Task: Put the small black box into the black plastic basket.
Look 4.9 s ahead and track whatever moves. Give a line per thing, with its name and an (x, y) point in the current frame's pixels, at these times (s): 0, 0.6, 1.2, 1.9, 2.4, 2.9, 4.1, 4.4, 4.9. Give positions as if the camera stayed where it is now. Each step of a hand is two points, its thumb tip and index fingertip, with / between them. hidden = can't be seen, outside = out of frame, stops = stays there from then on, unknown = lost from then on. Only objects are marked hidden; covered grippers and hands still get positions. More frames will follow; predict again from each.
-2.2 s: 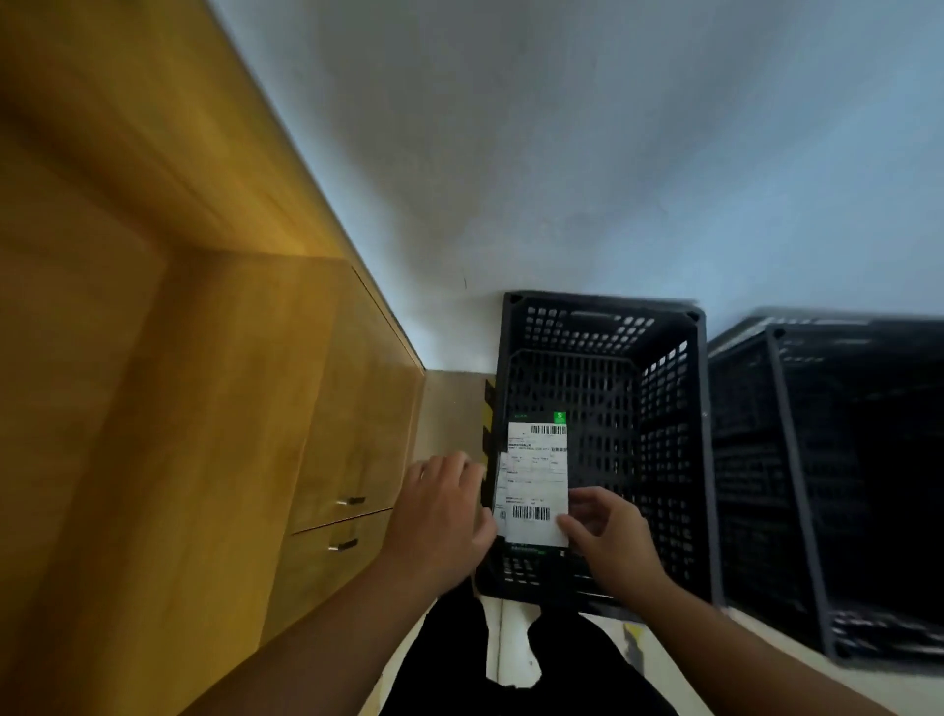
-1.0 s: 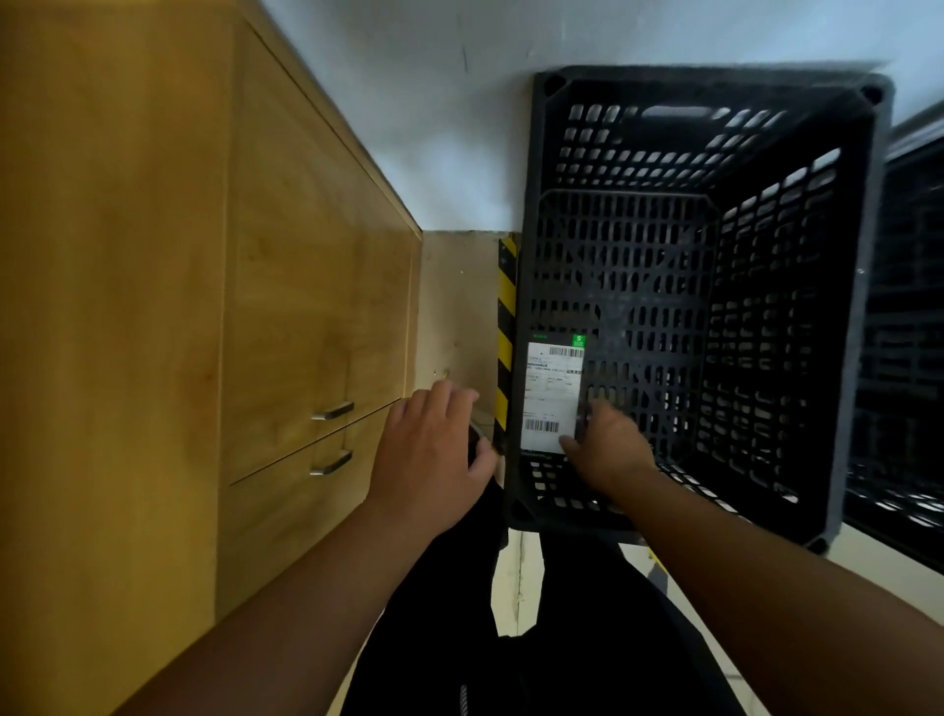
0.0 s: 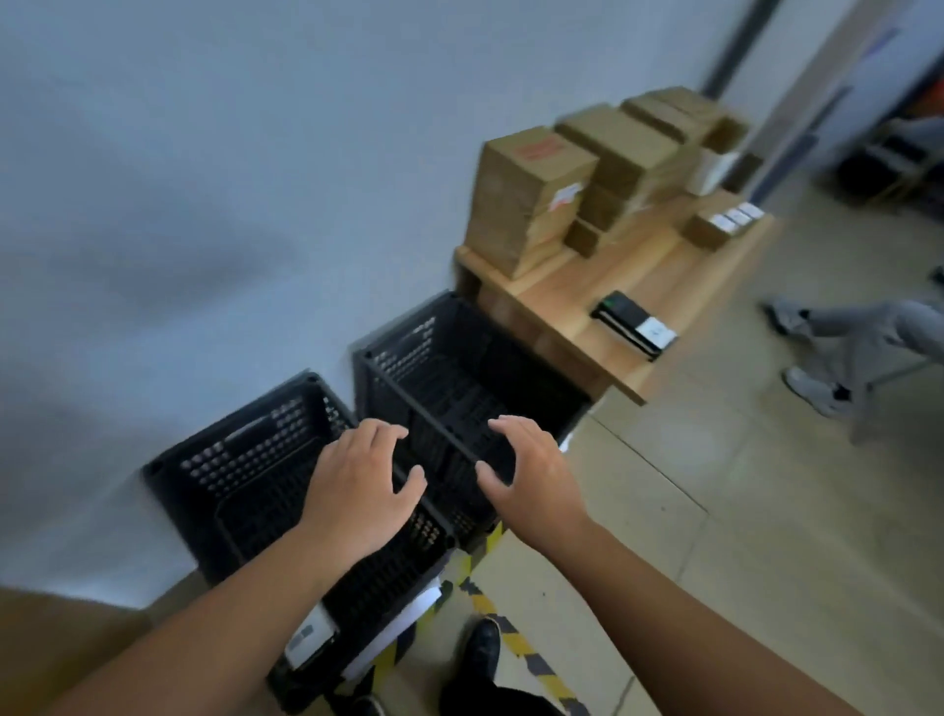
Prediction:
small black box with shipping label: (636, 320) (636, 320) (636, 320) (636, 320) (636, 320) (636, 320) (648, 291) (644, 285) (637, 285)
left hand: (421, 459)/(406, 425) (667, 454)/(653, 419) (725, 413)/(707, 386) (670, 316)/(654, 303) (653, 295)/(637, 285) (658, 307)/(633, 314) (678, 287)/(638, 288) (680, 284)/(649, 281) (656, 302)/(650, 292)
right hand: (478, 461)/(491, 420) (717, 462)/(727, 429) (781, 419)/(781, 392) (711, 305)/(706, 291) (689, 282)/(678, 267) (663, 301)/(651, 299) (656, 283)/(657, 285) (658, 274)/(653, 281) (665, 285)/(652, 286)

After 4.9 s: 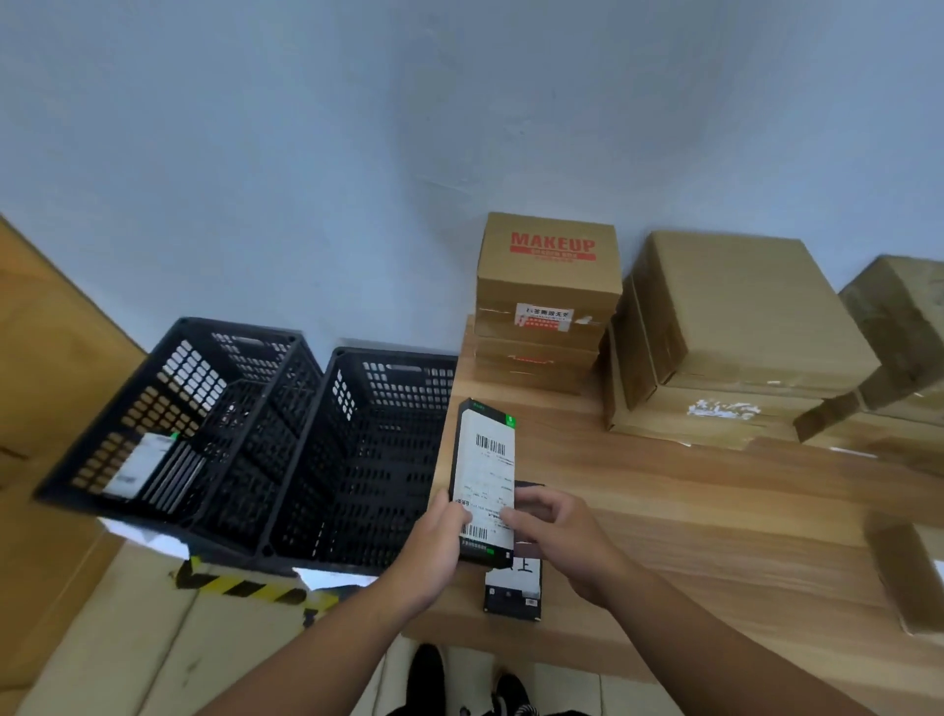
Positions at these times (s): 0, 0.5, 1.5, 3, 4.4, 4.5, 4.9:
small black box with shipping label: (484, 481) (395, 514) (25, 608) outside (118, 459) stops
left hand: (459, 519)/(475, 502) (343, 568)/(327, 553) outside outside outside outside outside
right hand: (502, 515)/(500, 502) (424, 538)/(430, 514) (74, 621)/(86, 594) outside (121, 486)/(141, 478) (121, 488)/(140, 479) (130, 480)/(148, 479)

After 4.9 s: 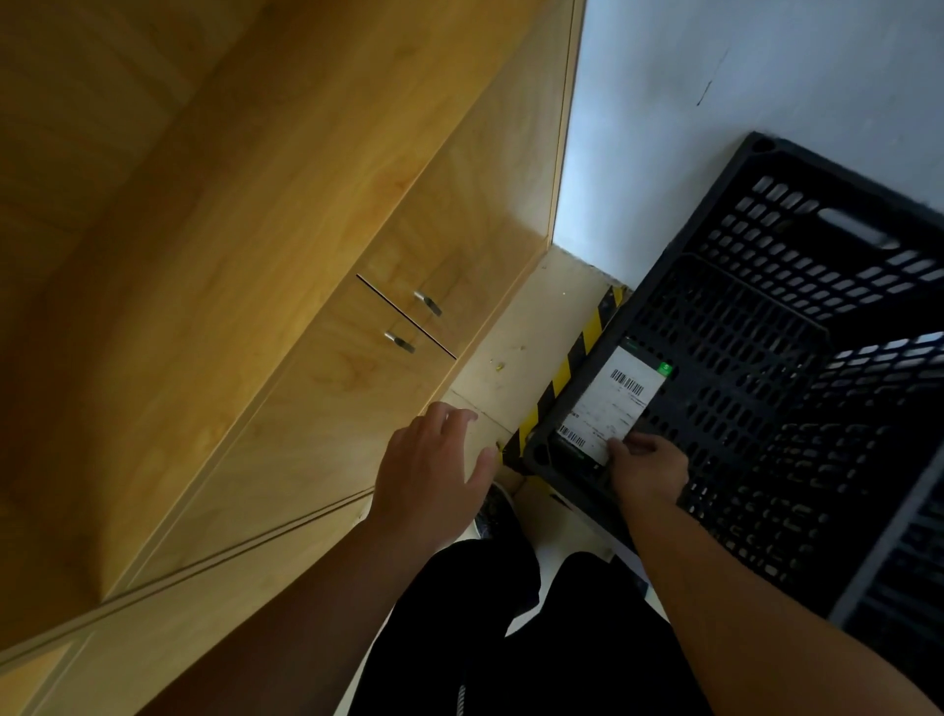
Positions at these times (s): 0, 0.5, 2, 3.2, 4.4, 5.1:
left hand: (489, 441)/(474, 409) (512, 474)/(493, 436) unknown

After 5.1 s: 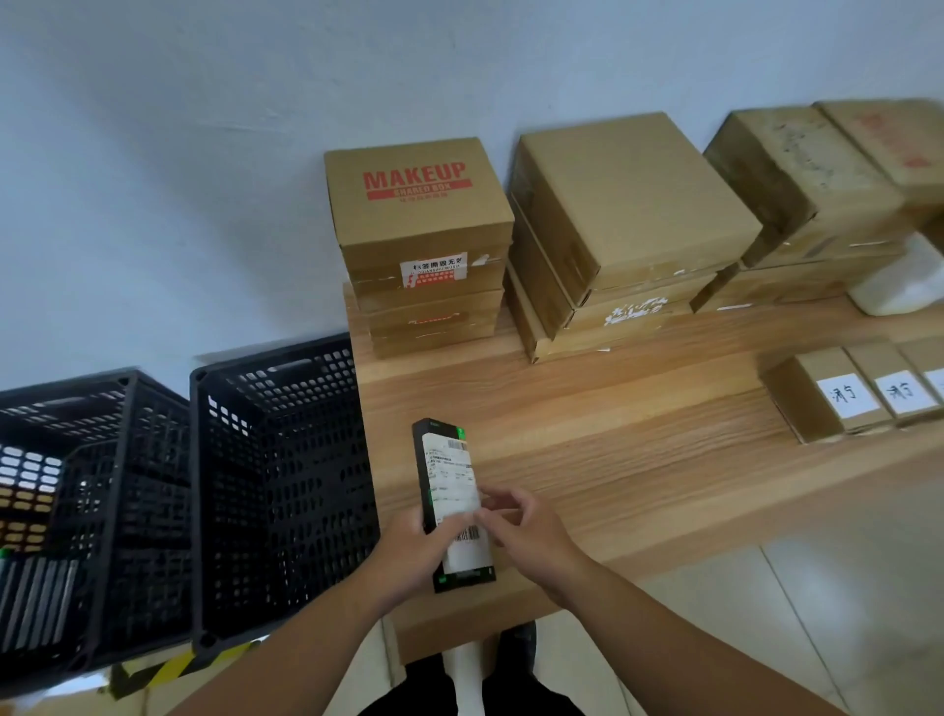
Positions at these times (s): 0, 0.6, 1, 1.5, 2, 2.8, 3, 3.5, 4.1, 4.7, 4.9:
small black box with shipping label: (453, 503) (436, 489) (398, 537) outside outside outside outside outside outside outside outside
left hand: (470, 511)/(471, 499) (396, 497)/(420, 514) (345, 638)/(334, 627) outside outside outside outside outside outside outside outside
right hand: (478, 509)/(475, 491) (469, 511)/(466, 490) (434, 550)/(423, 528) outside outside outside outside outside outside outside outside

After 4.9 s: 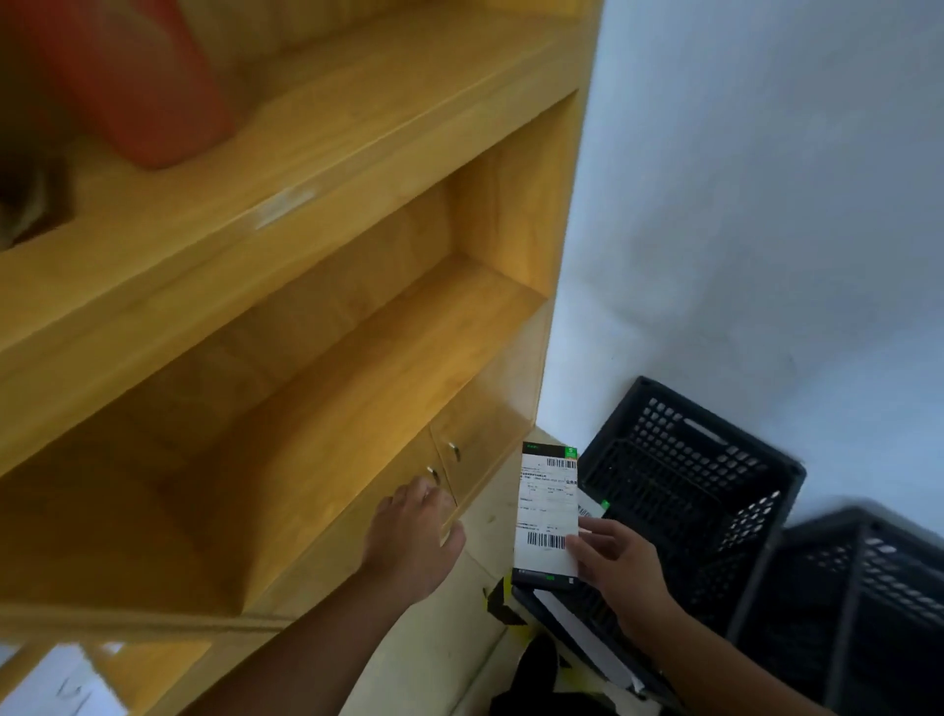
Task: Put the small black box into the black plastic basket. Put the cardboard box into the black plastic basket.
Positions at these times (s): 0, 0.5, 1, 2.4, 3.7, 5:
small black box with shipping label: (547, 514) (599, 503) (575, 521) hidden hidden hidden
left hand: (463, 515)/(453, 499) (534, 462)/(528, 450) (518, 483)/(519, 476) outside unknown
right hand: (572, 546)/(573, 533) (617, 532)/(625, 522) (578, 540)/(588, 540) outside unknown

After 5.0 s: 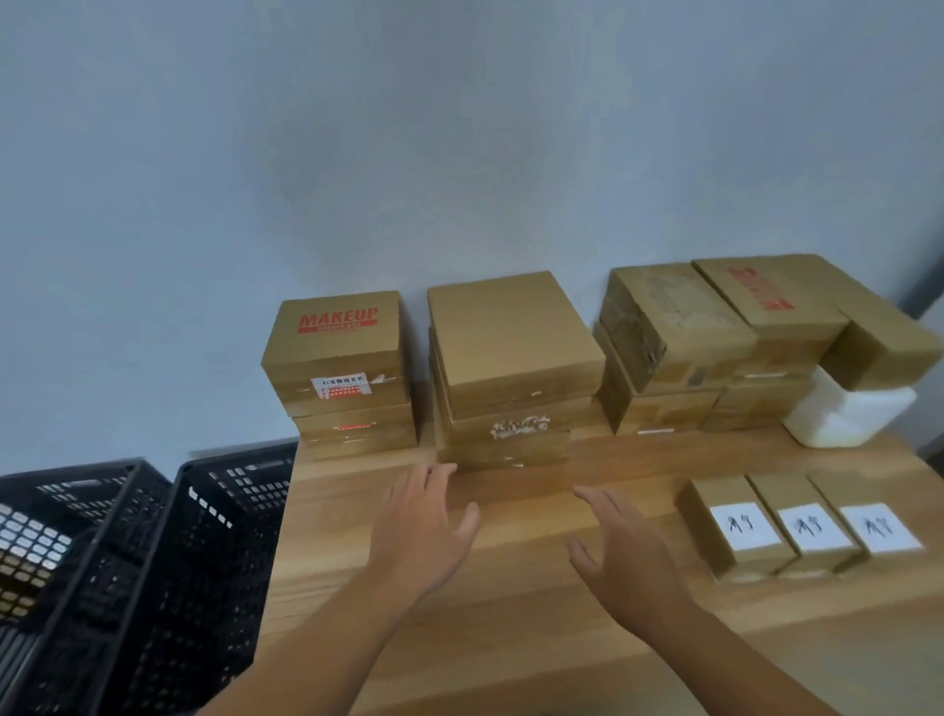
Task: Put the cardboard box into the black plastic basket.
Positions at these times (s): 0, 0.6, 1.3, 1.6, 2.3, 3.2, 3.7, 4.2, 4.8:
flat square cardboard box: (512, 335) (514, 337) (545, 319) (551, 341) (589, 387) (389, 538) outside outside outside
left hand: (474, 495)/(456, 455) (489, 402)/(450, 384) (508, 373)/(465, 330) (512, 354)/(461, 323) (547, 395)/(499, 377) (274, 671)/(231, 648) outside unknown
right hand: (571, 539)/(576, 486) (573, 395)/(604, 360) (623, 301)/(638, 274) (650, 306)/(640, 277) (654, 322)/(662, 295) (476, 455)/(459, 433) (230, 674)/(198, 666) outside outside

